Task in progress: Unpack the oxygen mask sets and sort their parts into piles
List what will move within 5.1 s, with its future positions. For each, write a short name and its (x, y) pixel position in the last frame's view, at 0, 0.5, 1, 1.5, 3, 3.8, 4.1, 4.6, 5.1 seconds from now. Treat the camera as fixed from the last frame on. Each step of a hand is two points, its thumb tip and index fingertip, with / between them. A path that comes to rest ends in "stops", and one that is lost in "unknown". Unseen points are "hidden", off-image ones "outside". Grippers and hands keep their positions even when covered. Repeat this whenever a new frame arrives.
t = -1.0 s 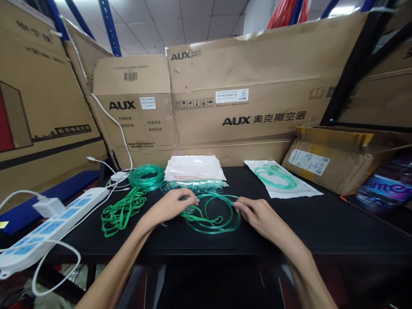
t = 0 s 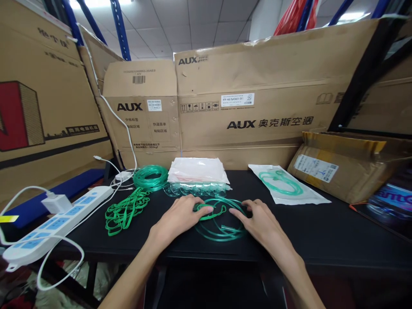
coiled green oxygen tubing: (222, 219) (231, 228) (251, 201) (207, 194) hidden hidden hidden hidden hidden
clear green oxygen mask: (199, 207) (201, 210) (198, 209) (193, 208) (193, 208) (207, 204) (209, 201) (214, 201) (221, 199)
green elastic strap: (212, 214) (215, 221) (205, 219) (205, 219) (205, 219) (204, 212) (208, 209) (213, 212) (220, 213)
left hand: (213, 207)/(206, 205) (217, 212)/(213, 209) (219, 195)/(214, 177) (186, 169)/(196, 178) unknown
right hand: (234, 208)/(241, 206) (244, 210)/(244, 210) (245, 180)/(241, 178) (215, 173)/(216, 166) (165, 143)/(163, 145) (209, 202)/(202, 195) (210, 205)/(209, 193) (217, 209)/(216, 196) (222, 207)/(228, 194)

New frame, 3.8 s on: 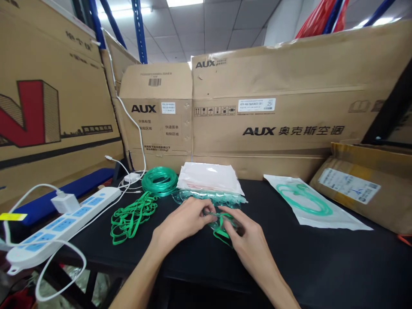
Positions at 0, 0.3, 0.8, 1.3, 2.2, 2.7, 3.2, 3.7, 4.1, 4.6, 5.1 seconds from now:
clear green oxygen mask: (224, 221) (227, 218) (232, 219) (240, 216) (263, 213) (243, 216) (248, 218) (251, 218) (246, 219) (253, 217) (260, 215)
green elastic strap: (222, 233) (226, 228) (232, 233) (241, 235) (236, 245) (238, 251) (240, 257) (235, 252) (240, 254) (230, 238) (140, 204)
left hand: (215, 217)/(215, 217) (221, 205)/(225, 207) (225, 210)/(230, 201) (238, 222)/(235, 225) (225, 219)/(222, 223) (238, 218)/(236, 227) (236, 225)/(234, 234) (235, 213)/(238, 224) (237, 221)/(235, 237) (228, 203)/(224, 216) (138, 180)/(135, 187)
right hand: (223, 217)/(216, 207) (225, 221)/(223, 205) (234, 227)/(231, 210) (241, 226)/(245, 209) (256, 220)/(269, 207) (241, 230)/(249, 209) (249, 228)/(252, 207) (249, 229)/(253, 210) (247, 230)/(247, 211) unknown

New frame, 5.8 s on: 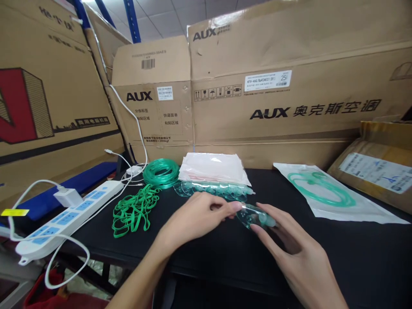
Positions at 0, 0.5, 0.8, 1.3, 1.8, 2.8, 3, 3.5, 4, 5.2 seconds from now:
clear green oxygen mask: (255, 217) (248, 223) (250, 224) (247, 231) (251, 227) (258, 244) (261, 244) (254, 228) (257, 226) (264, 182)
left hand: (240, 202)/(233, 219) (244, 210)/(239, 226) (244, 218)/(245, 228) (243, 228)/(255, 228) (251, 220)/(247, 218) (251, 231)/(263, 223) (255, 243)/(265, 225) (249, 232)/(254, 216) (207, 201)/(204, 196) (225, 191)/(225, 184)
right hand: (255, 226)/(256, 206) (247, 232)/(251, 217) (247, 230)/(253, 220) (249, 231)/(246, 212) (252, 223)/(253, 211) (256, 224)/(250, 226) (261, 222)/(254, 223) (256, 227)/(253, 217) (257, 223)/(255, 216) (263, 186)/(262, 174)

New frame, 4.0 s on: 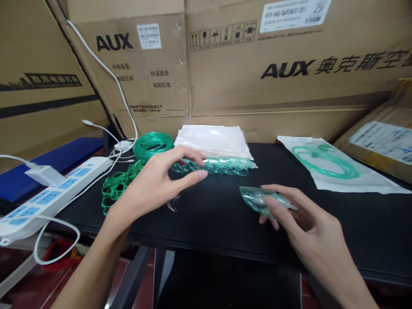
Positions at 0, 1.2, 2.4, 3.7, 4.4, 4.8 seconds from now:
clear green oxygen mask: (264, 201) (280, 152) (241, 165) hidden hidden hidden
white and clear packaging pouch: (332, 165) (332, 165) (332, 165) (217, 136) (216, 149) (223, 152)
coiled green oxygen tubing: (325, 162) (325, 162) (325, 162) (217, 136) (217, 147) (224, 148)
clear oxygen mask with green strap: (321, 151) (321, 151) (321, 151) (205, 127) (210, 126) (218, 127)
left hand: (208, 175)/(204, 169) (228, 164)/(228, 157) (232, 162)/(235, 158) (224, 127)/(232, 133) (213, 143)/(212, 142) (218, 147)/(215, 144)
right hand: (265, 197)/(262, 190) (279, 156)/(277, 142) (246, 170)/(239, 157) (222, 164)/(202, 154) (278, 170)/(275, 166) (274, 174)/(282, 183)

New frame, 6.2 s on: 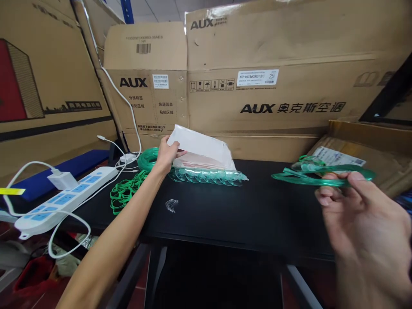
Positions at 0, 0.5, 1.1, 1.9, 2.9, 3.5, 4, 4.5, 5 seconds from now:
white and clear packaging pouch: (200, 146) (209, 154) (204, 155) stops
coiled green oxygen tubing: (322, 176) (298, 187) (231, 209) (227, 217) (226, 220) (226, 217) (226, 218) (228, 217) (229, 217)
clear oxygen mask with green strap: (309, 163) (271, 172) (210, 189) (217, 197) (215, 201) stops
left hand: (179, 144)/(172, 134) (201, 151)/(205, 145) (219, 163)/(211, 153) (216, 202)/(221, 187) (220, 210)/(221, 202) (219, 209)/(220, 202) (217, 211)/(216, 205) (218, 210)/(219, 205) (218, 209)/(219, 204)
right hand: (339, 171)/(348, 179) (328, 176)/(320, 182) (250, 196)/(246, 205) (227, 200)/(221, 197) (233, 203)/(223, 203) (225, 203)/(221, 204) (229, 202)/(221, 209) (227, 202)/(227, 211) (230, 201)/(228, 213)

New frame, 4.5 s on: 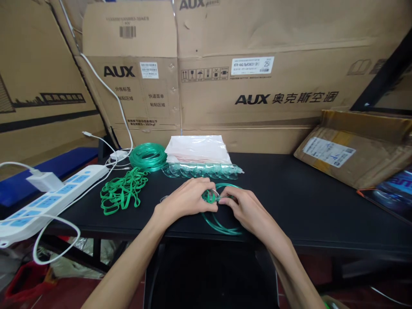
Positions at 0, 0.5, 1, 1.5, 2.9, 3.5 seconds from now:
coiled green oxygen tubing: (224, 210) (225, 210) (226, 213) (229, 215) (211, 177) (159, 156)
clear oxygen mask with green strap: (210, 196) (211, 195) (208, 191) (209, 193) (203, 190) (203, 190)
left hand: (214, 204)/(215, 199) (213, 203)/(215, 198) (213, 196)/(217, 193) (216, 194)/(215, 194) (193, 152)/(194, 161) (147, 145)/(143, 159)
right hand: (222, 196)/(223, 205) (226, 194)/(223, 207) (223, 197)/(217, 195) (243, 195)/(246, 196) (222, 161)/(218, 156) (167, 141)/(169, 145)

